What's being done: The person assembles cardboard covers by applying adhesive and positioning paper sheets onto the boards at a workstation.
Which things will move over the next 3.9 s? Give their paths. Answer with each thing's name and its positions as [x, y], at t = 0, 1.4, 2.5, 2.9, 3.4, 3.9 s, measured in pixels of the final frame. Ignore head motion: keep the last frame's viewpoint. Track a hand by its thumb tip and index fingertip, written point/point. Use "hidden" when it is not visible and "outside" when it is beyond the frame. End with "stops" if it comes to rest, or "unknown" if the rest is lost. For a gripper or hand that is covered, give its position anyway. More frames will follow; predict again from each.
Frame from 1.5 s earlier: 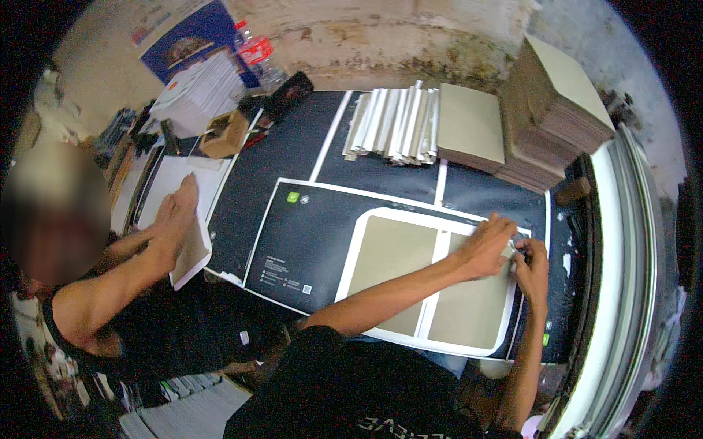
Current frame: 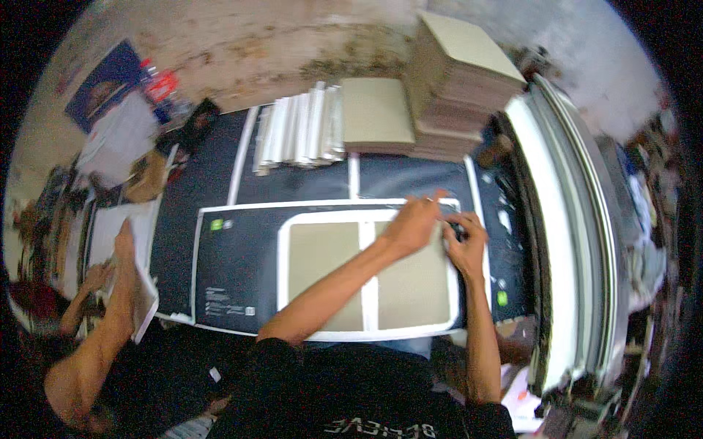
left hand: [429, 221]/[442, 193] [430, 221]/[435, 188] [431, 220]/[450, 183] [429, 219]/[458, 188] [428, 220]/[450, 192] [425, 233]/[447, 199]

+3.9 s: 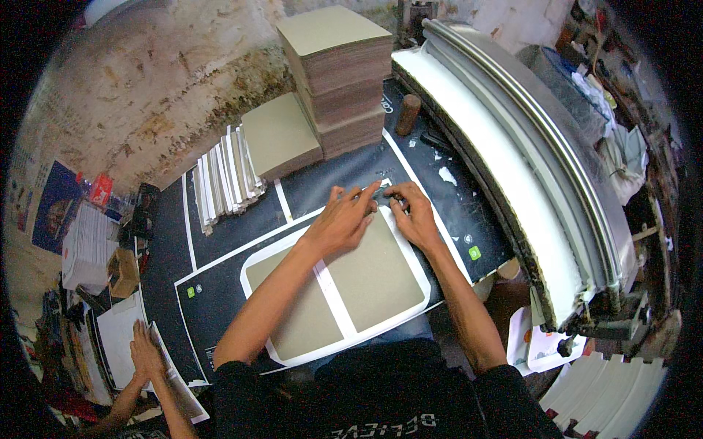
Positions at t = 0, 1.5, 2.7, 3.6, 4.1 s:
left hand: [371, 222]/[377, 182] [375, 214]/[380, 185] [267, 284]/[237, 268] [278, 280]/[250, 265] [257, 269]/[243, 258]
right hand: [393, 202]/[390, 194] [389, 210]/[390, 204] [375, 241]/[374, 184] [266, 261]/[256, 254] [267, 259]/[261, 253]

